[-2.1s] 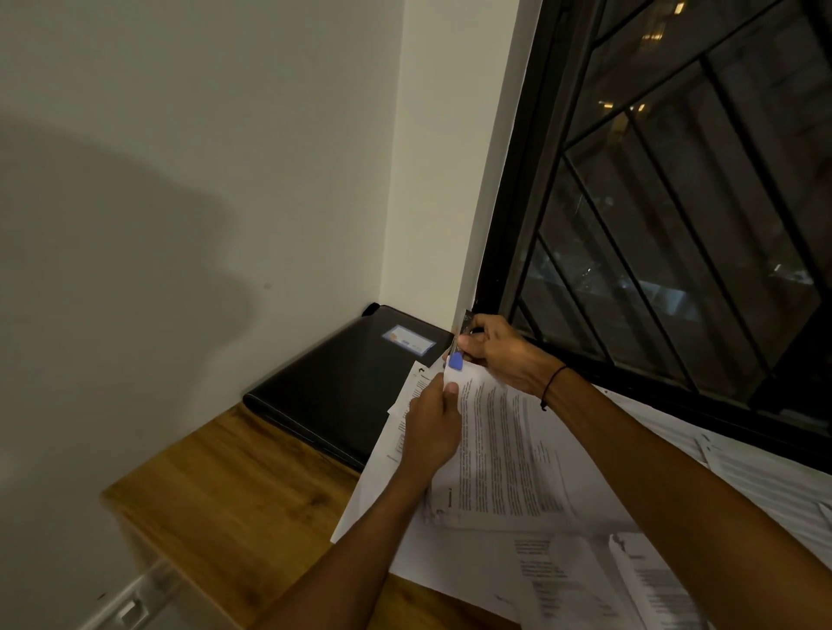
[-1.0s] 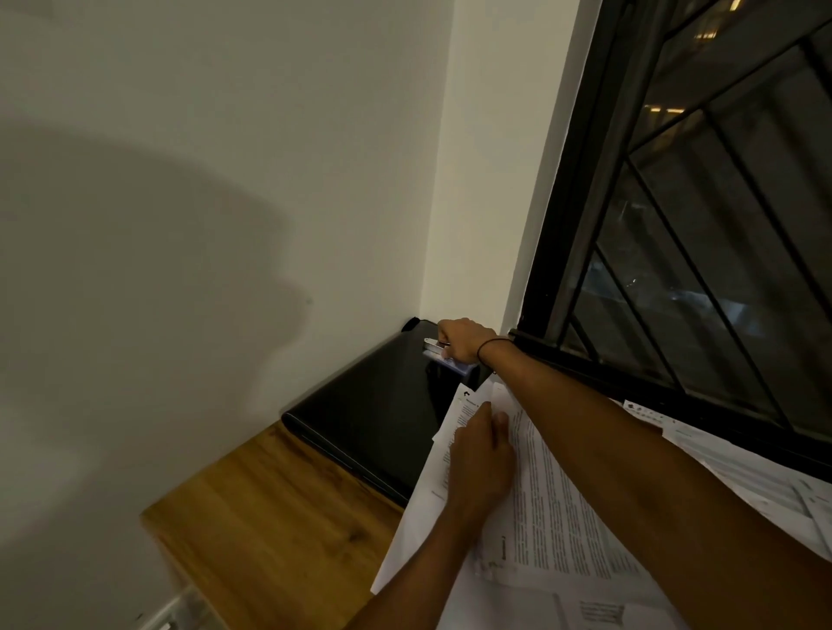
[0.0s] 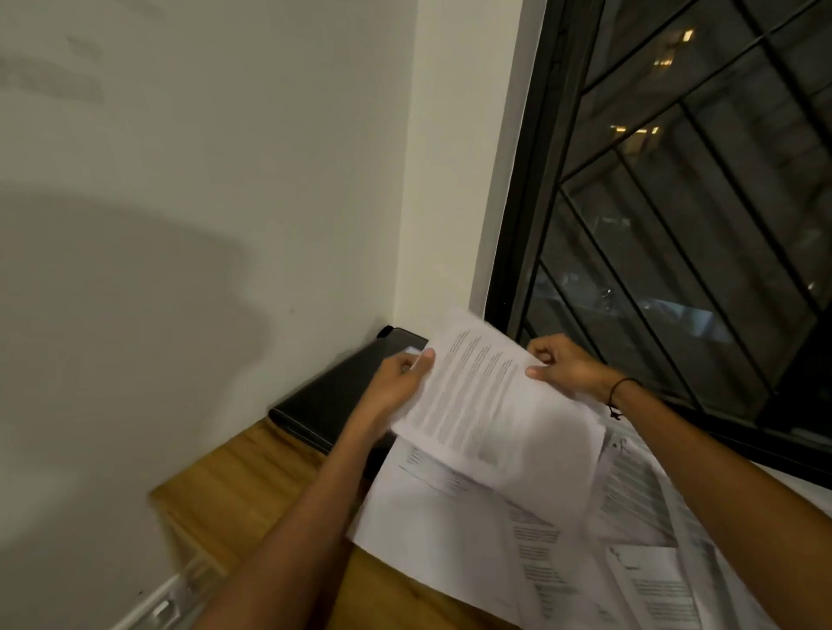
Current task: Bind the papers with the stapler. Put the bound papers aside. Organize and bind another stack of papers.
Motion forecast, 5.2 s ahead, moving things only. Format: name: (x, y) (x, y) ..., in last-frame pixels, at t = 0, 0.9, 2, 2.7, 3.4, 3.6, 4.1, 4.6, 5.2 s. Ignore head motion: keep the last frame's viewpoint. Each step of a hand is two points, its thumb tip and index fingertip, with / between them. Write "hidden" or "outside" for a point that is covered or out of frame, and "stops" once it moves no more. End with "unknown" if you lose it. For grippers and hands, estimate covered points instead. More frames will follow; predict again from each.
stack of printed papers: (501, 416) (381, 383) (346, 372) (351, 378) stops
stack of printed papers: hidden (510, 395) (510, 395) (510, 395) (510, 395) (510, 395) (522, 395) (548, 394) (559, 397)
printed paper sheet: (435, 526) (435, 526) (435, 526) (435, 526) (457, 502) (463, 496) (475, 477) (498, 459) (557, 459)
left hand: (432, 350)/(433, 367) (414, 334)/(394, 345) (417, 385)/(399, 365) (395, 382)/(391, 378) (433, 408)/(418, 394) (431, 413)/(421, 402) (447, 401)/(441, 396) (458, 388)/(449, 374) (531, 440)/(520, 422)
right hand: (529, 374)/(534, 376) (428, 339)/(407, 358) (458, 351)/(463, 344) (414, 366)/(430, 357) (496, 430)/(507, 405) (495, 442)/(504, 410) (517, 429)/(523, 410) (542, 420)/(544, 403) (549, 435)/(555, 407)

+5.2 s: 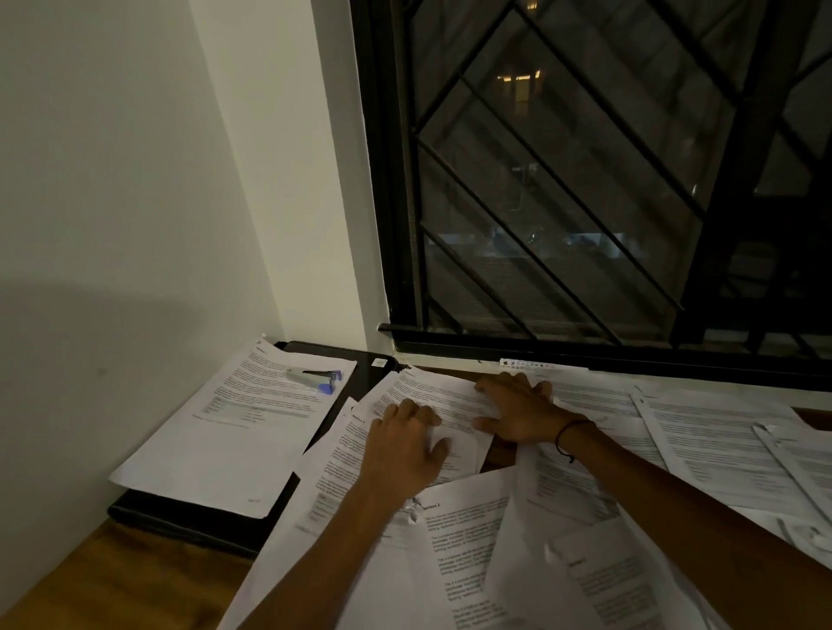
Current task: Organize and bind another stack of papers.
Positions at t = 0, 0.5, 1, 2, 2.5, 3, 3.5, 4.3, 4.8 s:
stack of printed papers: (439, 403) (443, 401) (438, 378) (473, 307) (455, 368) (466, 410) (467, 405) (397, 351) (380, 347)
printed paper sheet: hidden hidden hidden hidden (581, 391) (581, 391) (583, 381) (548, 346) (504, 356)
left hand: (452, 436)/(439, 417) (450, 437)/(438, 419) (450, 438)/(436, 420) (440, 347)/(392, 317) (408, 350)/(396, 349) (412, 389)/(402, 390) (413, 389)/(406, 389) (358, 345)/(356, 332) (380, 346)/(372, 321)
right hand: (473, 422)/(475, 386) (463, 398)/(476, 381) (482, 348)/(496, 339) (513, 219)/(519, 209) (548, 330)/(542, 322) (561, 400)/(568, 368) (583, 367)/(588, 371) (538, 279)/(546, 288) (438, 230)/(445, 244)

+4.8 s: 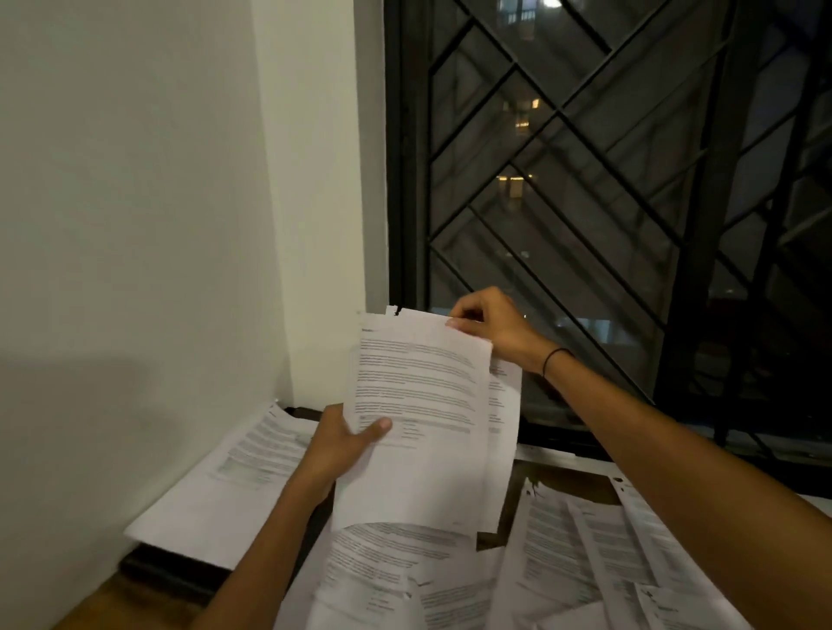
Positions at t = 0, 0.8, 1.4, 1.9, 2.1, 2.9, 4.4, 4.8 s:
stack of printed papers: (416, 422) (400, 416) (417, 434) (476, 397) (503, 429) (463, 493) (417, 410) (426, 437)
printed paper sheet: (358, 572) (358, 572) (358, 572) (358, 572) (349, 610) (350, 555) hidden hidden
left hand: (391, 418)/(386, 396) (383, 426)/(373, 402) (398, 419)/(393, 396) (348, 428)/(356, 450) (367, 494)/(346, 510) (344, 454)/(339, 461) (378, 398)/(335, 356) (372, 402)/(374, 402)
right hand: (447, 324)/(452, 336) (421, 422)/(450, 357) (437, 405)/(441, 382) (505, 385)/(513, 373) (526, 417)/(538, 405) (483, 467)/(489, 454) (456, 395)/(453, 384) (474, 410)/(478, 386)

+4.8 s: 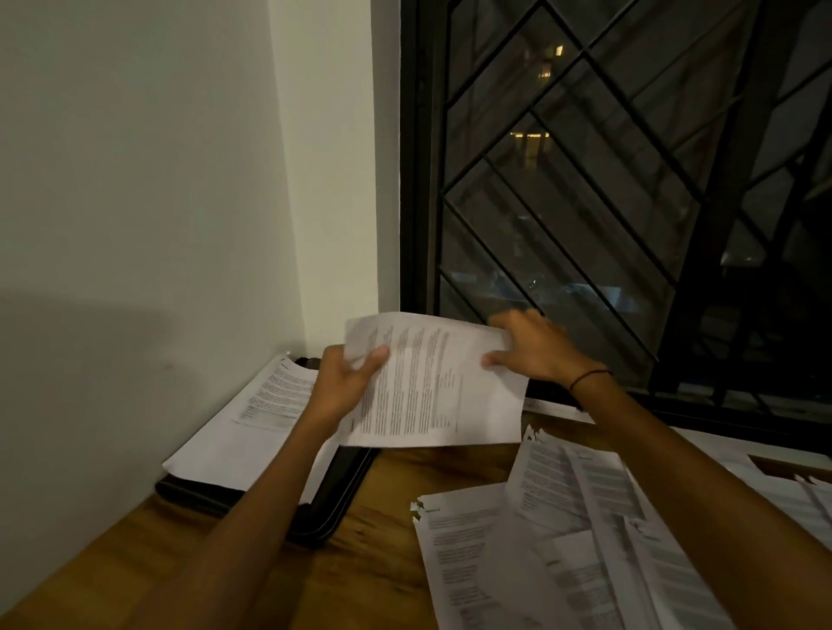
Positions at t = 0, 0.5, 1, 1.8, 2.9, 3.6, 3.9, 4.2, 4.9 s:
small blue and silver stapler: (329, 392) (329, 392) (329, 392) (329, 392) (347, 378) (386, 399) (389, 398) (385, 402) (385, 404)
stack of printed papers: (435, 383) (465, 391) (475, 437) (479, 487) (445, 491) (458, 491) stops
left hand: (385, 349)/(387, 349) (413, 379)/(407, 370) (399, 397)/(403, 393) (392, 459)/(396, 458) stops
right hand: (483, 359)/(487, 338) (510, 388)/(521, 371) (521, 425)/(535, 412) (514, 425)/(514, 410) (365, 386)/(360, 379) (391, 395)/(382, 385) (395, 392)/(388, 381) (393, 396)/(382, 387) (386, 396)/(387, 386)

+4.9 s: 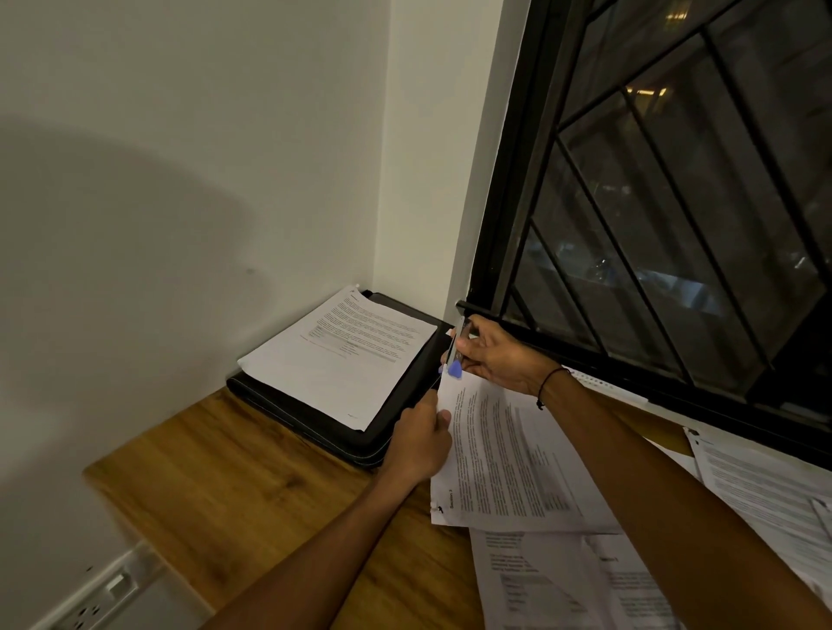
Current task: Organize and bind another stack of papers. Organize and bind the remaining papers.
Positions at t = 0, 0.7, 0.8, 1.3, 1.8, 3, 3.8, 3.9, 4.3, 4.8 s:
small blue and silver stapler: (458, 351) (454, 346) (464, 330) (486, 341) (492, 344) (388, 325) (399, 349) stops
stack of printed papers: (520, 455) (512, 455) (512, 455) (526, 452) (460, 417) (342, 359) stops
printed paper sheet: (520, 581) (520, 581) (520, 581) (520, 581) (520, 581) (520, 581) (520, 581) (554, 628) (546, 619) (519, 580)
left hand: (446, 406)/(448, 410) (444, 397)/(447, 410) (442, 398)/(445, 412) (439, 394)/(443, 408) (407, 333)/(404, 347) (357, 365)/(340, 338) (472, 441)/(448, 449) (485, 471)/(461, 459) (485, 495)/(466, 451) (471, 447)/(463, 439)
right hand: (453, 344)/(454, 334) (454, 336)/(457, 325) (467, 323)/(461, 319) (470, 362)/(474, 354) (482, 359)/(484, 350) (385, 339)/(398, 326) (505, 460)/(503, 429) (513, 501)/(510, 448) (502, 489)/(517, 456) (502, 439)/(510, 440)

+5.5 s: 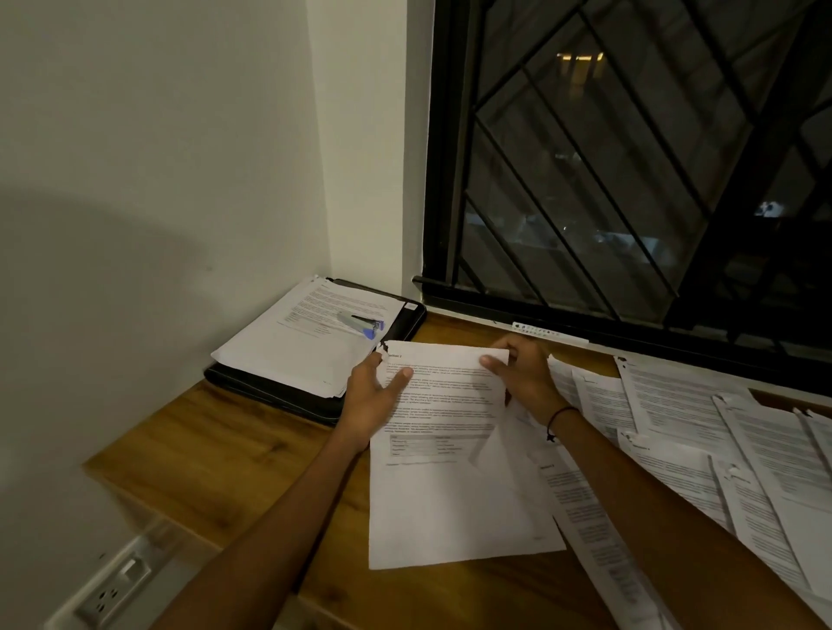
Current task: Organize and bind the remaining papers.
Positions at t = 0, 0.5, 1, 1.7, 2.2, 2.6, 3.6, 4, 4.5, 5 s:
printed paper sheet: (449, 455) (417, 372) (398, 360) (439, 435) (443, 437) (441, 433) (449, 461) (467, 451) (478, 434) (472, 425)
printed paper sheet: (591, 533) (591, 533) (591, 533) (591, 533) (591, 533) (591, 533) (572, 476) (479, 439) hidden hidden
left hand: (412, 370)/(403, 356) (396, 289)/(384, 283) (384, 281)/(380, 279) (444, 358)/(443, 350) (449, 361)/(445, 355) (447, 360)/(443, 357) (455, 370)/(456, 359) (467, 360)/(458, 356) (472, 353)/(458, 342) (461, 352)/(457, 345)
right hand: (479, 358)/(488, 356) (468, 369)/(479, 359) (542, 420)/(548, 389) (563, 413)/(569, 384) (581, 427)/(588, 398) (567, 445)/(572, 399) (500, 340)/(502, 337) (472, 330)/(471, 330) (477, 339)/(465, 318) (568, 339)/(563, 333)

